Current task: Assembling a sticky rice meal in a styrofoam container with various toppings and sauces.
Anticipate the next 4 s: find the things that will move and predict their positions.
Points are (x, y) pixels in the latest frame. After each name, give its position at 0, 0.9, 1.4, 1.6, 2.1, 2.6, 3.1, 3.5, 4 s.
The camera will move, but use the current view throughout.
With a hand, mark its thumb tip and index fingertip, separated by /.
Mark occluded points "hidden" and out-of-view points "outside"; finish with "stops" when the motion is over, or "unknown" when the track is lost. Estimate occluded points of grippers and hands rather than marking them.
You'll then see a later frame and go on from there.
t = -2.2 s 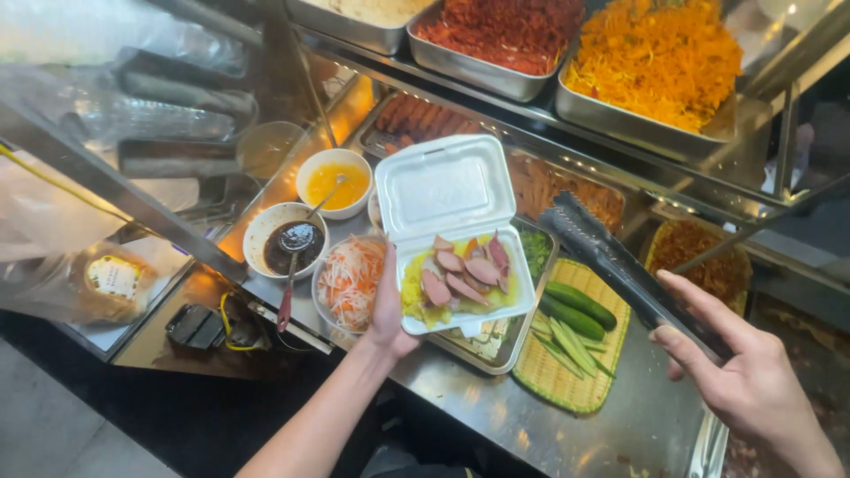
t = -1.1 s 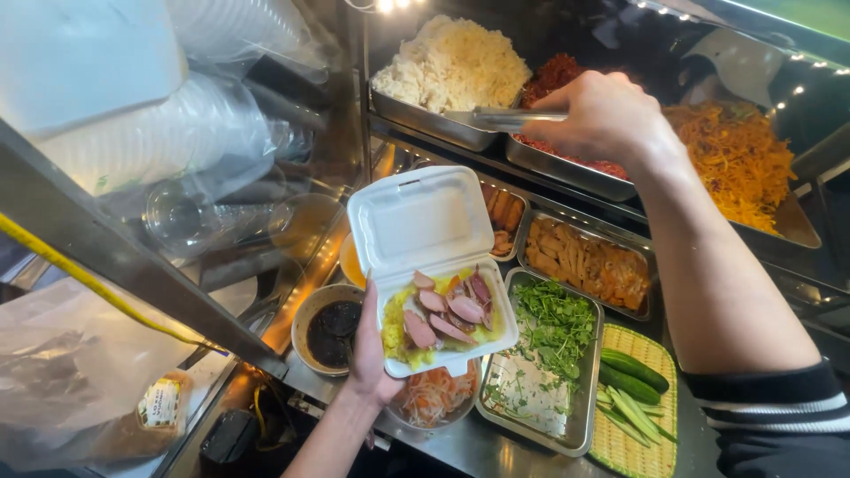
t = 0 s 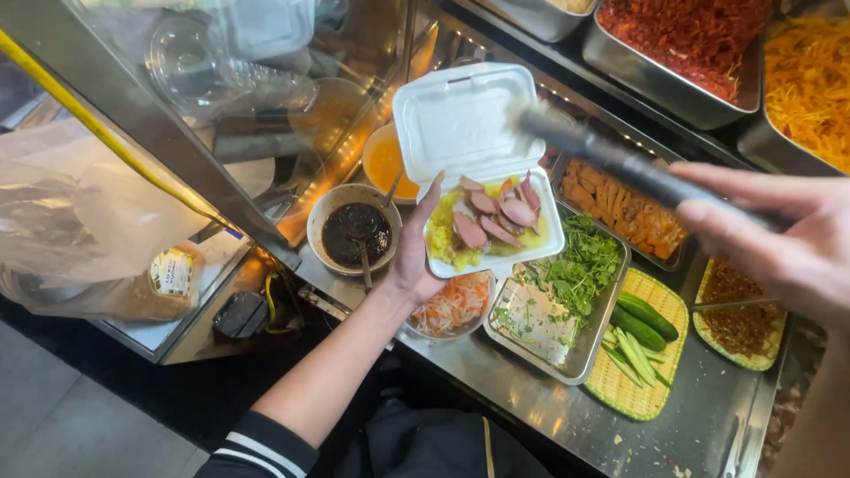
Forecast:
white styrofoam clamshell container with sticky rice: (477, 175) (480, 186) (484, 188) (488, 191) (480, 182) (482, 178) (492, 164) (514, 184) (565, 234)
metal tongs: (644, 175) (604, 278) (633, 267) (613, 286) (650, 201) outside outside (681, 253) (696, 291)
left hand: (440, 189)/(487, 180) (475, 243)/(490, 223) (477, 238)/(492, 220) (466, 225)/(492, 213) (464, 219)/(492, 203) (446, 208)/(483, 202) (466, 200)/(497, 182) (483, 221)/(510, 213) (524, 265)/(550, 263)
right hand: (685, 209)/(676, 164) (634, 319)/(629, 270) (659, 313)/(655, 271) (642, 331)/(636, 282) (678, 246)/(672, 194) outside (746, 32)/outside (715, 287)/(711, 243) (726, 328)/(713, 281)

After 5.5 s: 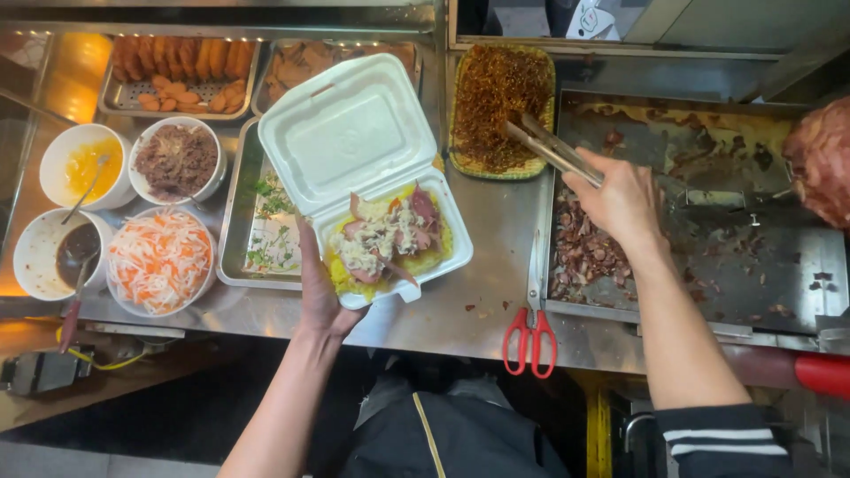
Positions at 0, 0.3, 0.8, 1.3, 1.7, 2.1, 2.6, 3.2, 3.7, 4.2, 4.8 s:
white styrofoam clamshell container with sticky rice: (367, 182) (373, 191) (356, 200) (363, 197) (368, 194) (366, 196) (363, 197) (348, 197) (340, 205) (364, 209) (361, 205)
metal tongs: (560, 154) (550, 158) (555, 176) (549, 172) (550, 159) (558, 162) (530, 190) (449, 262) (457, 269) (444, 276) (465, 282)
left hand: (284, 196)/(372, 185) (293, 210)/(378, 196) (282, 212)/(365, 202) (292, 211)/(373, 201) (308, 208)/(381, 192) (306, 212)/(379, 197) (327, 221)/(386, 196) (350, 239)/(380, 226) (343, 248)/(366, 250) (355, 261)/(391, 234) (354, 250)/(383, 232)
right hand: (563, 183)/(570, 158) (559, 183)/(564, 158) (560, 205)/(567, 180) (550, 202)/(561, 178) (556, 190)/(565, 166) (560, 196)/(569, 173) (555, 236)/(557, 198) (470, 300)/(474, 260) (477, 310)/(484, 265) (469, 314)/(470, 271) (490, 325)/(491, 279)

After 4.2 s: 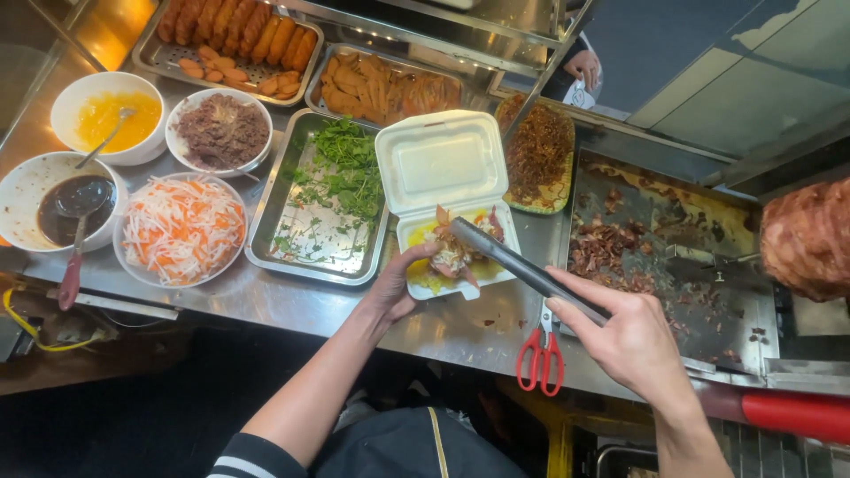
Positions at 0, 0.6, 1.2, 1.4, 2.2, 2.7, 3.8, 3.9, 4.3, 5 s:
white styrofoam clamshell container with sticky rice: (448, 204) (446, 200) (453, 204) (456, 204) (455, 198) (462, 200) (441, 190) (436, 189) (422, 197) (440, 204)
metal tongs: (529, 272) (542, 281) (540, 282) (540, 283) (598, 223) (589, 225) (600, 210) (585, 227) (535, 255) (543, 251)
left hand: (439, 249)/(459, 234) (439, 239)/(453, 231) (433, 240)/(459, 231) (435, 240)/(458, 231) (419, 197)/(452, 200) (427, 204)/(460, 206) (402, 202)/(441, 186) (394, 203)/(435, 186) (372, 210)/(420, 192) (387, 215)/(437, 204)
right hand: (555, 306)/(551, 271) (568, 320)/(564, 282) (565, 320)/(567, 277) (564, 317)/(562, 277) (606, 249)/(609, 232) (597, 245)/(598, 227) (622, 250)/(624, 218) (613, 268)/(609, 230) (569, 287)/(559, 247) (575, 284)/(562, 243)

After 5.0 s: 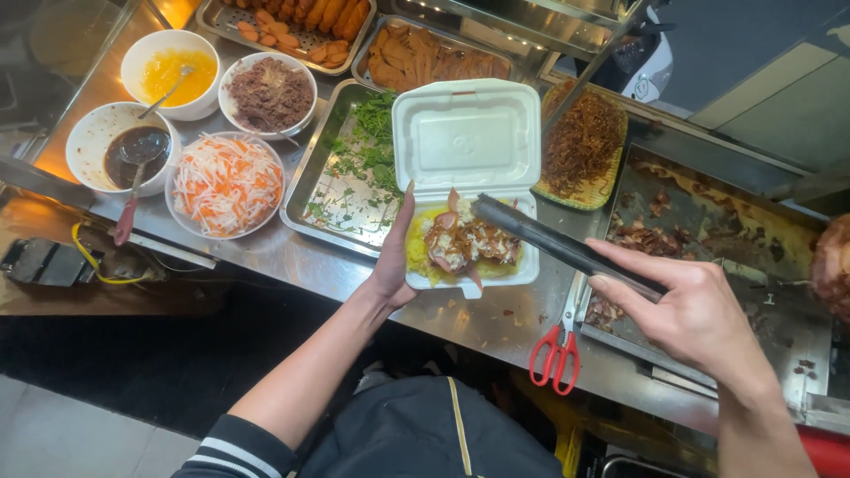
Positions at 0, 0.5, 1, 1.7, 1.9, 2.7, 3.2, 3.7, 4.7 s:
white styrofoam clamshell container with sticky rice: (467, 189) (425, 166) (318, 82) (498, 215) (565, 250) (606, 254) (614, 242) (605, 235) (564, 223)
metal tongs: (568, 248) (551, 199) outside (704, 368) (691, 340) (740, 356) (686, 351) (703, 354) (621, 391)
left hand: (411, 194)/(465, 188) (359, 175)/(421, 162) (244, 80)/(340, 77) (446, 172)/(502, 212) (523, 214)/(562, 245) (565, 237)/(600, 254) (570, 233)/(611, 246) (581, 249)/(602, 251) (540, 229)/(562, 238)
right hand: (597, 287)/(590, 242) (598, 234)/(578, 177) outside (693, 389)/(720, 388) (687, 368)/(707, 362) (750, 399)/(759, 370) (701, 398)/(716, 351) (725, 400)/(726, 358) (639, 425)/(641, 396)

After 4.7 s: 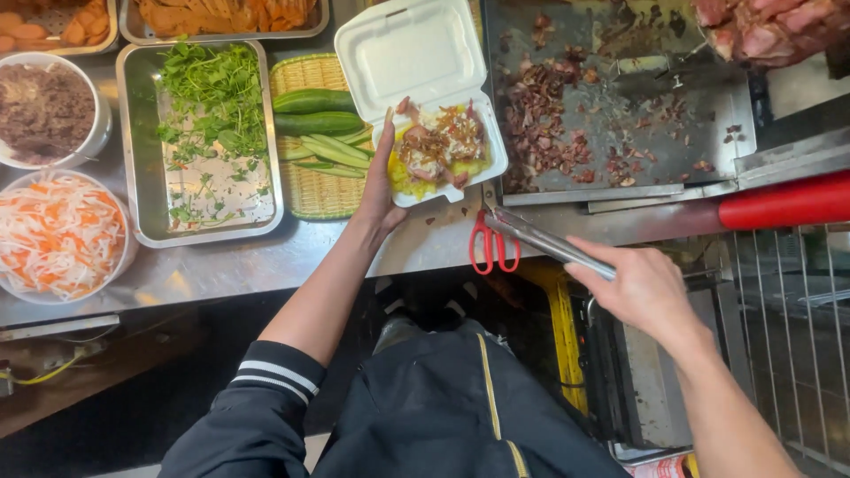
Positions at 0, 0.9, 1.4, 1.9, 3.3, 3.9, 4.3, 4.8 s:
white styrofoam clamshell container with sticky rice: (422, 101) (418, 122) (428, 120) (388, 97) (390, 81) (381, 91) (387, 90) (388, 90)
metal tongs: (551, 244) (535, 171) (487, 184) (465, 218) (460, 234) (499, 219) stops
left hand: (394, 121)/(435, 118) (377, 146)/(436, 137) (370, 143)/(435, 131) (330, 121)/(413, 98) (314, 106)/(399, 89) (304, 113)/(376, 94) (316, 110)/(392, 98) (315, 106)/(388, 93)
right hand: (575, 269)/(572, 240) (557, 211)/(563, 161) (521, 214)/(515, 171) (492, 252)/(486, 208) (489, 264)/(485, 224) (529, 254)/(534, 210) (518, 258)/(525, 212) (532, 255)/(532, 219)

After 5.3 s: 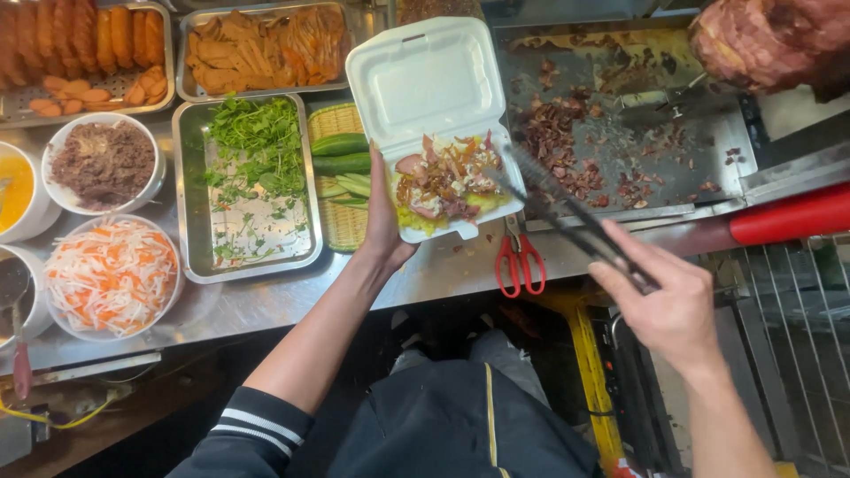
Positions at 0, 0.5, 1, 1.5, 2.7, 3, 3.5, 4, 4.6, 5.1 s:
white styrofoam clamshell container with sticky rice: (434, 130) (542, 148) (589, 160) (556, 196) (548, 200) (553, 193) (620, 179) (633, 162) (309, 345) outside
metal tongs: (575, 220) (621, 175) (622, 177) (622, 177) hidden hidden hidden hidden hidden hidden
red squeeze sauce bottle: (797, 218) (797, 218) (803, 219) (726, 244) (788, 247) (806, 252) (798, 233) (787, 211) hidden hidden
left hand: (375, 150)/(430, 137) (485, 145)/(539, 158) (546, 179)/(582, 161) (511, 206)/(560, 199) (492, 213)/(547, 199) (496, 205)/(548, 191) (564, 180)/(610, 183) (571, 175)/(610, 168) (238, 408)/(307, 325) outside
right hand: (597, 272)/(610, 228) (673, 203)/(691, 194) outside/(791, 209) (701, 275)/(780, 223) (762, 265)/outside (791, 260)/outside outside/(829, 219) (815, 211)/(715, 232) (560, 186)/(534, 197) outside

